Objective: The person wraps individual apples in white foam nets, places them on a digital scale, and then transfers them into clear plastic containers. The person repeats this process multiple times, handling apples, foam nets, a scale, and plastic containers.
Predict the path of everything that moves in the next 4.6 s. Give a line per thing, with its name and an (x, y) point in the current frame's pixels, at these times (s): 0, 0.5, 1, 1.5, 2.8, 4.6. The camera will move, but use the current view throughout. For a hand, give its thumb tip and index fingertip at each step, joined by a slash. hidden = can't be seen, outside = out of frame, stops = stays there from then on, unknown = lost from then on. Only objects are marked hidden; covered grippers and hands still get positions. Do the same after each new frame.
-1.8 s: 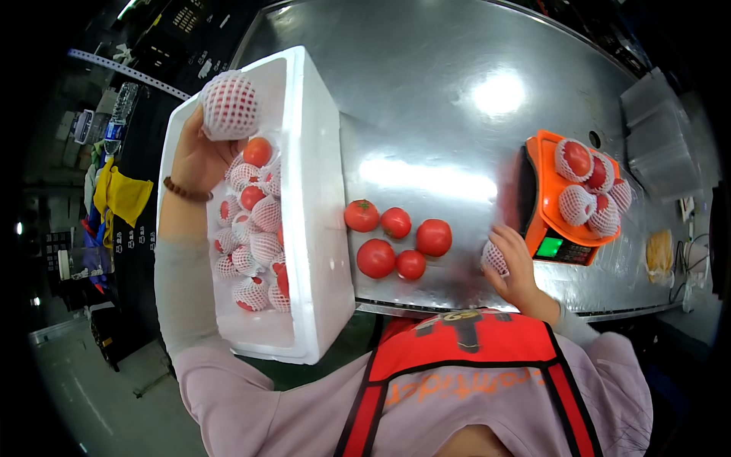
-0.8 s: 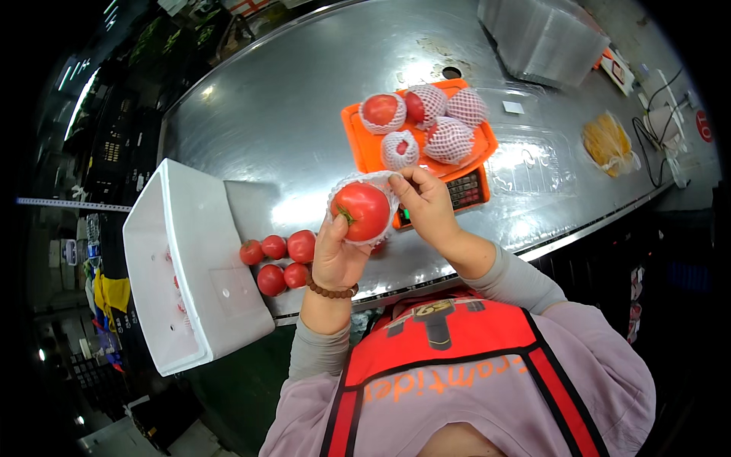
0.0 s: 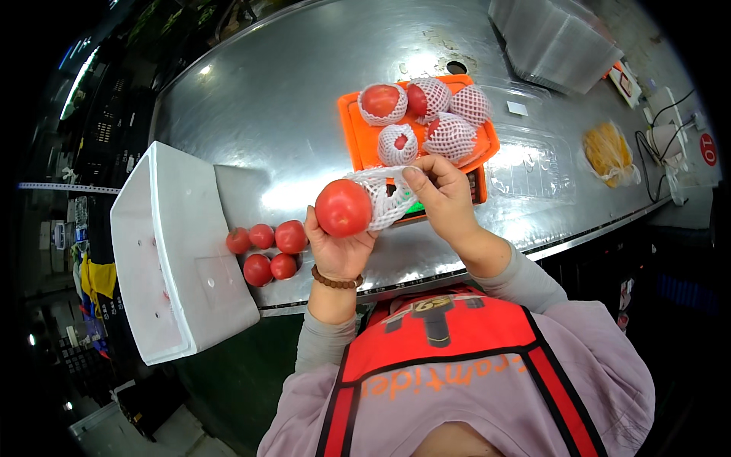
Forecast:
large tomato with green stem in foam net: (344, 208) (367, 208) (383, 208) (384, 208) (379, 233) (438, 190)
white foam net: (383, 195) (381, 202) (385, 202) (389, 203) (381, 225) (438, 190)
left hand: (302, 205)/(347, 179) (381, 217)/(345, 175) (369, 214)/(365, 207) (366, 213)/(358, 211) (354, 240)/(349, 232) (402, 162)/(373, 126)
right hand: (406, 173)/(406, 175) (397, 192)/(383, 170) (387, 207)/(376, 174) (382, 213)/(383, 179) (375, 238)/(364, 204) (434, 206)/(429, 163)

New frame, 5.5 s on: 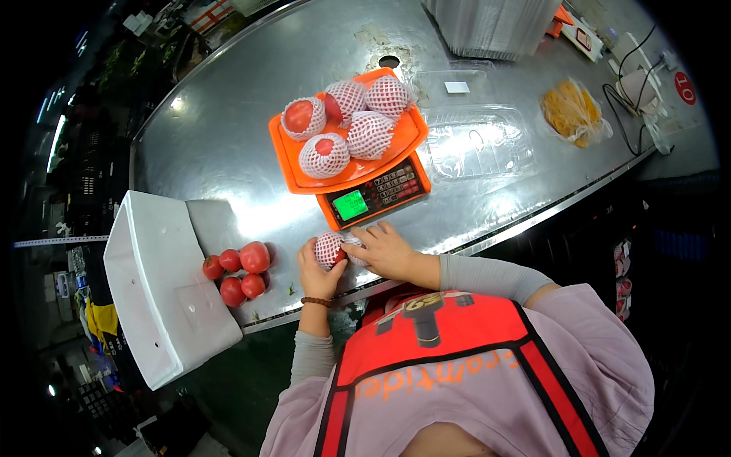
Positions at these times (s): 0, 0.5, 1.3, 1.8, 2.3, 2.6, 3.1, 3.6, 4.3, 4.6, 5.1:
large tomato with green stem in foam net: (324, 155) (325, 152) (449, 135) (456, 130) (465, 123) (465, 123) (465, 123) (465, 123) (465, 123) (461, 130) (451, 158)
large tomato in foam net: (370, 135) (361, 137) (480, 129) (493, 121) (493, 121) (493, 121) (493, 121) (485, 121) (496, 121) stops
tomato in foam net: (387, 97) (387, 97) (387, 97) (395, 95) (521, 122) (515, 136) (513, 138) (531, 143) stops
dark red tomato in foam net: (345, 103) (345, 103) (345, 103) (345, 103) (394, 99) (489, 150) (484, 152) (488, 151) (489, 148) (498, 146) (515, 143)
half-exposed tomato in foam net: (302, 118) (302, 118) (302, 118) (302, 118) (302, 118) (302, 118) (302, 118) (302, 118) (304, 121) (299, 122) (453, 113)
white foam net: (324, 158) (326, 154) (452, 137) (457, 131) (465, 122) (465, 122) (465, 122) (465, 122) (465, 122) (462, 128) (456, 154)
left hand: (342, 265)/(314, 239) (335, 165)/(309, 133) (465, 146)/(440, 118) (388, 120)/(364, 92) (396, 126)/(393, 84) (484, 173)/(479, 134) (478, 176)/(469, 141) (483, 177)/(476, 145) (320, 132)/(297, 101) (309, 130)/(291, 105) (451, 129)/(448, 97)
right hand: (367, 266)/(347, 247) (365, 152)/(353, 121) (475, 147)/(478, 117) (406, 116)/(402, 79) (509, 144)/(508, 114) (506, 160)/(503, 130) (503, 165)/(493, 135) (474, 138)/(486, 121) (477, 172)/(472, 145) (455, 156)/(457, 125) (452, 180)/(446, 151)

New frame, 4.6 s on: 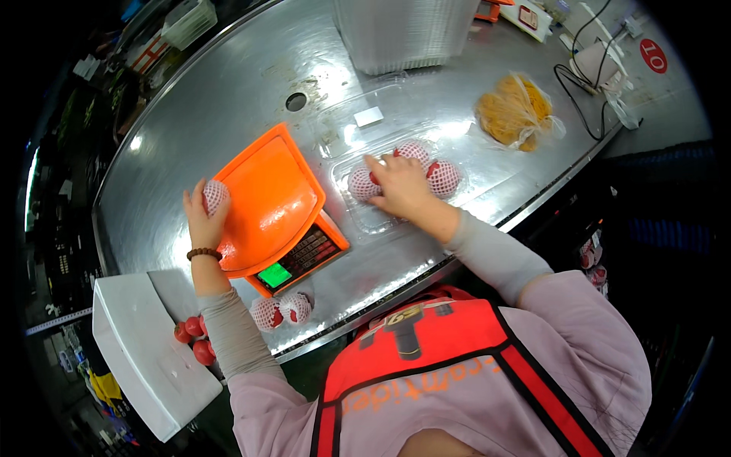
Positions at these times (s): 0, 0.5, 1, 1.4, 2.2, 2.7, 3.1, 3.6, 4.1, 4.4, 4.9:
large tomato with green stem in foam net: (364, 183) (363, 210) (377, 216) (377, 216) (377, 216) (377, 216) (377, 216) (377, 215) (378, 214) (381, 229) (384, 228)
large tomato in foam net: (411, 155) (411, 155) (403, 158) (416, 159) (424, 165) stops
dark red tomato in foam net: (406, 198) (421, 196) (421, 196) (421, 196) (410, 208) (407, 208) (406, 206) (450, 150) (384, 177) (376, 187) (380, 197)
half-exposed tomato in foam net: (214, 198) (352, 166) (379, 174) (387, 175) (387, 176) (389, 177) (386, 175) (417, 209) (425, 225) stops
white foam net: (363, 183) (364, 210) hidden hidden (376, 217) (376, 217) (376, 217) (377, 215) (378, 214) (382, 229) (385, 228)
left hand: (225, 202)/(203, 181) (356, 181)/(346, 147) (390, 194)/(386, 159) (394, 197)/(395, 162) (386, 200)/(387, 162) (386, 197)/(388, 160) (384, 195)/(381, 151) (416, 229)/(418, 191) (381, 227)/(370, 195) (384, 241)/(374, 210) (402, 232)/(372, 188)
right hand: (374, 198)/(372, 163) (376, 223)/(363, 196) (402, 177)/(405, 145) (412, 178)/(419, 147) (401, 223)/(406, 193) (398, 225)/(405, 194) (399, 223)/(404, 188) (438, 164)/(459, 128) (379, 189)/(386, 151) (373, 202)/(376, 169) (382, 201)/(375, 172)

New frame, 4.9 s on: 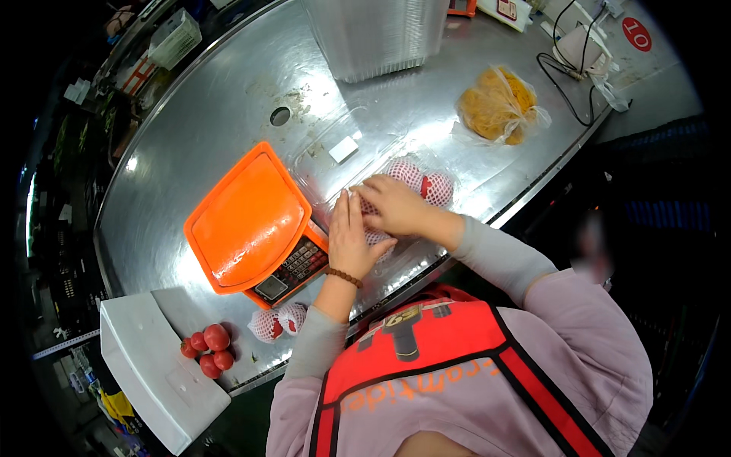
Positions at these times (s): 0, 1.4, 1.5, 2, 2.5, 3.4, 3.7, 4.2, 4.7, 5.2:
large tomato with green stem in foam net: (372, 234) (384, 264) stops
dark red tomato in foam net: (368, 203) (390, 220) stops
clear plastic clamshell container with label: (370, 185) (411, 212) (411, 213) (410, 217) (401, 231) (409, 236) stops
white foam net: (372, 234) (384, 264) stops
yellow rubber band: hidden hidden hidden hidden hidden (360, 156) (373, 227) (432, 257) hidden hidden
left hand: (391, 236)/(358, 195) (365, 269)/(367, 270) (367, 270)/(368, 270) (377, 280)/(379, 283) (375, 294)/(375, 297) (368, 293)/(363, 296) (376, 236)/(367, 217) (421, 233)/(419, 234) (421, 230)/(411, 218) (419, 223)/(411, 202)
right hand: (370, 207)/(361, 179) (473, 217)/(469, 222) (473, 218)/(469, 224) (472, 198)/(477, 178) (354, 219)/(338, 196) (369, 160)/(370, 159) (387, 226)/(390, 222) (456, 277)/(441, 273) (458, 231)/(471, 216) (445, 230)/(454, 215)

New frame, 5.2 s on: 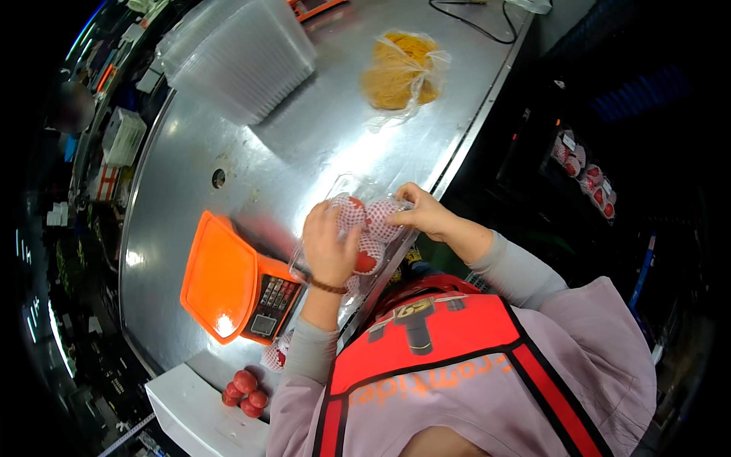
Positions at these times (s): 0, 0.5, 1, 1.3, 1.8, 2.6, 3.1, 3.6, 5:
clear plastic clamshell container with label: (352, 238) (351, 236) (353, 237) (350, 245) (350, 241) (234, 266) (229, 278) (229, 278) (582, 178)
left hand: (352, 225)/(334, 210) (342, 146)/(349, 149) (291, 202)/(302, 196) (323, 212)/(324, 214) (311, 246)/(324, 235) (213, 306)/(213, 275) (171, 386)/(174, 373) (171, 335)/(173, 326) (498, 106)/(487, 95)
right hand: (385, 219)/(393, 200) (383, 218)/(393, 197) (388, 209)/(400, 192) (383, 210)/(392, 191) (382, 251)/(391, 247) (246, 260)/(238, 225) (307, 173)/(309, 164) (295, 219)/(296, 213) (590, 189)/(581, 185)

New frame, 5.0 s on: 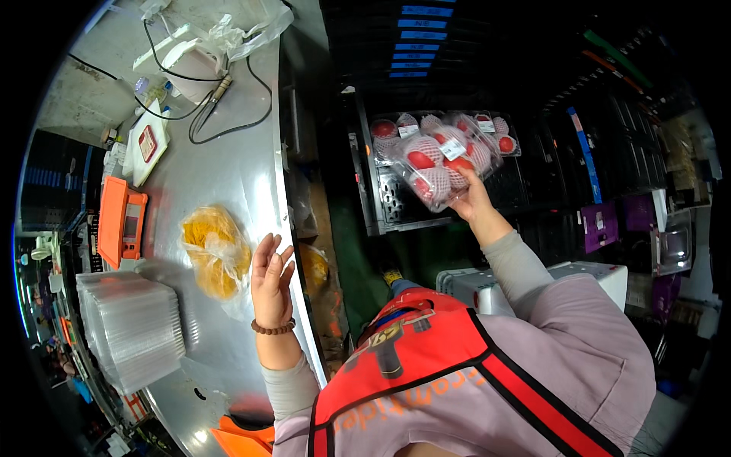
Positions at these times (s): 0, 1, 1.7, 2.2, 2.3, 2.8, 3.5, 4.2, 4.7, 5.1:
small tomato in foam net: (325, 456) (325, 456) (325, 456) (325, 456) (325, 456) (325, 456) (325, 456) (250, 454) outside outside
clear plastic clamshell container with label: (443, 162) (424, 175) hidden hidden hidden hidden hidden hidden hidden hidden
clear plastic clamshell container with label: hidden hidden hidden hidden hidden hidden hidden (155, 408) (243, 384) (254, 441)
left hand: (273, 257)/(267, 237) (254, 345)/(248, 334) outside outside (340, 453)/outside outside outside (263, 447)/(243, 452) outside outside
right hand: (458, 168)/(449, 168) (414, 168)/(411, 156) (106, 306)/(98, 297) (107, 291)/(108, 280) (108, 299)/(108, 285) (107, 300)/(107, 288) (104, 303)/(107, 290) (125, 397)/(119, 393) (288, 371)/(283, 369) (263, 447)/(259, 447)

